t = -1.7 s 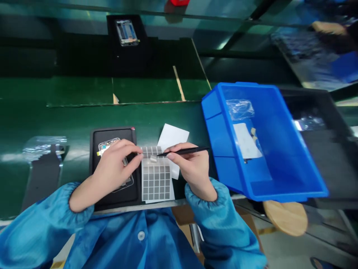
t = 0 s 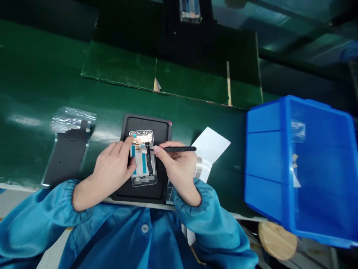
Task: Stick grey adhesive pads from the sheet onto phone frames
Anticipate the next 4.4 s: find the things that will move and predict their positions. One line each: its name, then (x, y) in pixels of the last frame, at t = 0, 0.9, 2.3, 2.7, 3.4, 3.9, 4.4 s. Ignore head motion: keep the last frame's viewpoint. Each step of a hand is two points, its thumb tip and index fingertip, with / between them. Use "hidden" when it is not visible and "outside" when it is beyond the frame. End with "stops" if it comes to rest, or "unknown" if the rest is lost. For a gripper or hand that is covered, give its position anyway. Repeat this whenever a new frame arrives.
black tweezers: (175, 149) (164, 151) stops
left hand: (130, 156)/(133, 139) (130, 159)/(131, 151) stops
right hand: (154, 146)/(160, 146) (147, 146)/(151, 146) stops

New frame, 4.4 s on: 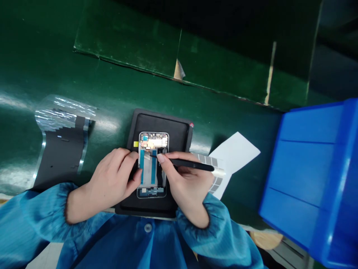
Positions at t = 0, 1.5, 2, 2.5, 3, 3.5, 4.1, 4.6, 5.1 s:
black tweezers: (183, 163) (183, 163) (182, 163) (186, 163) (189, 162) (192, 163) (176, 176) (119, 182) (123, 179)
clear film with black strips: (62, 144) (62, 144) (62, 144) (62, 144) (62, 144) (62, 144) (76, 151) (89, 163) (88, 165)
left hand: (137, 167)/(138, 158) (136, 167)/(143, 154) (136, 168)/(146, 153) (137, 167)/(145, 152) (137, 168)/(147, 156) (128, 169)/(130, 158) (51, 136)/(36, 103) (51, 160)/(58, 145) (56, 159)/(61, 145)
right hand: (161, 154)/(165, 155) (161, 155)/(164, 155) (160, 155)/(163, 154) (163, 154)/(168, 154) (167, 154)/(171, 153) (173, 156)/(175, 153) (144, 173)/(148, 165) (89, 178)/(89, 173) (91, 174)/(93, 169)

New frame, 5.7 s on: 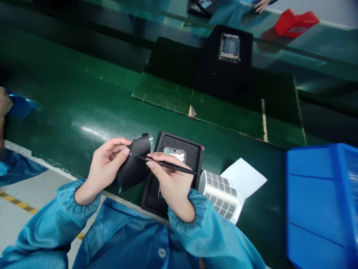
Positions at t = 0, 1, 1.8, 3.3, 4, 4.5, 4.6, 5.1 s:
black tweezers: (168, 165) (169, 167) (202, 179) (202, 170) (197, 170) stops
clear film with black strips: (133, 162) (134, 160) (122, 139) stops
thin black adhesive strip: hidden (137, 156) (173, 173) (174, 160) stops
left hand: (130, 150)/(129, 144) (132, 151)/(128, 140) (166, 169)/(164, 169) (160, 162)/(165, 154) (163, 167)/(172, 157) stops
right hand: (148, 161)/(151, 157) (150, 161)/(153, 158) (181, 175)/(186, 173) (186, 160)/(188, 162) (181, 161)/(182, 161) stops

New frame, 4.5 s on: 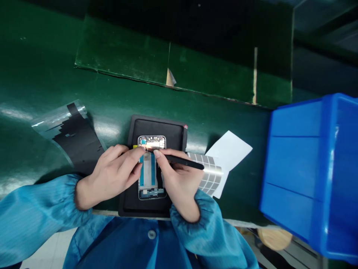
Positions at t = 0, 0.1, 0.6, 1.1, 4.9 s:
left hand: (138, 162)/(145, 150) (138, 162)/(144, 150) (139, 162)/(146, 151) (139, 163)/(147, 151) (110, 46)/(113, 55)

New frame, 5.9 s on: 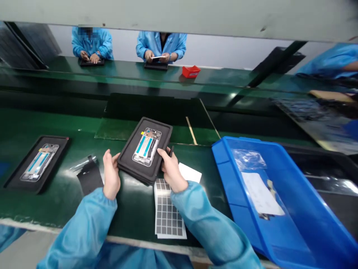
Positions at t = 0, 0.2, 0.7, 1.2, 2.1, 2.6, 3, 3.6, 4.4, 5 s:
black tweezers: (171, 152) (160, 162) (173, 184) (185, 170) (148, 179) (149, 178) (150, 159) (146, 159) stops
black tray with phone frame: (147, 147) (133, 166) (133, 177) stops
left hand: (106, 154)/(110, 150) (89, 187)/(92, 178) (86, 199)/(86, 186) (116, 180)/(117, 180) (122, 189)/(123, 189) (122, 186)/(123, 184) (123, 173)/(124, 164) (126, 174)/(126, 162) (126, 174)/(126, 162) (126, 175)/(128, 163)
right hand: (158, 148)/(162, 147) (147, 164)/(151, 157) (161, 195)/(161, 174) (173, 165)/(167, 169) (132, 183)/(137, 178) (133, 182)/(139, 178) (135, 160)/(140, 160) (133, 159)/(137, 160) stops

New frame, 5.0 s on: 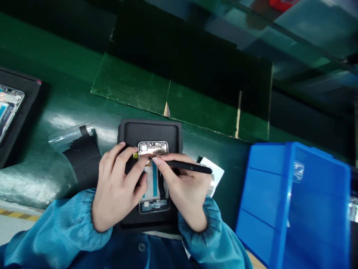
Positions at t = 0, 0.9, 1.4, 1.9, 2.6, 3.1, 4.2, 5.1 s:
black tweezers: (182, 165) (268, 229) (244, 191) (253, 197) (259, 203) (256, 201) (281, 222) (232, 219)
sheet of grey adhesive pads: (211, 185) (211, 185) (194, 190) (202, 192) (204, 194) (205, 194) (241, 225) (211, 223)
left hand: (140, 172)/(146, 157) (204, 192)/(201, 171) (201, 173)/(197, 165) (207, 175)/(206, 170) (210, 177)/(209, 172) (209, 176)/(208, 171) (246, 216)/(232, 189) (181, 200)/(172, 196)
right hand: (156, 157)/(161, 157) (261, 220)/(257, 210) (232, 184)/(234, 181) (238, 188)/(244, 187) (240, 189)/(248, 189) (237, 189)/(246, 191) (261, 211)/(260, 206) (213, 208)/(212, 200)

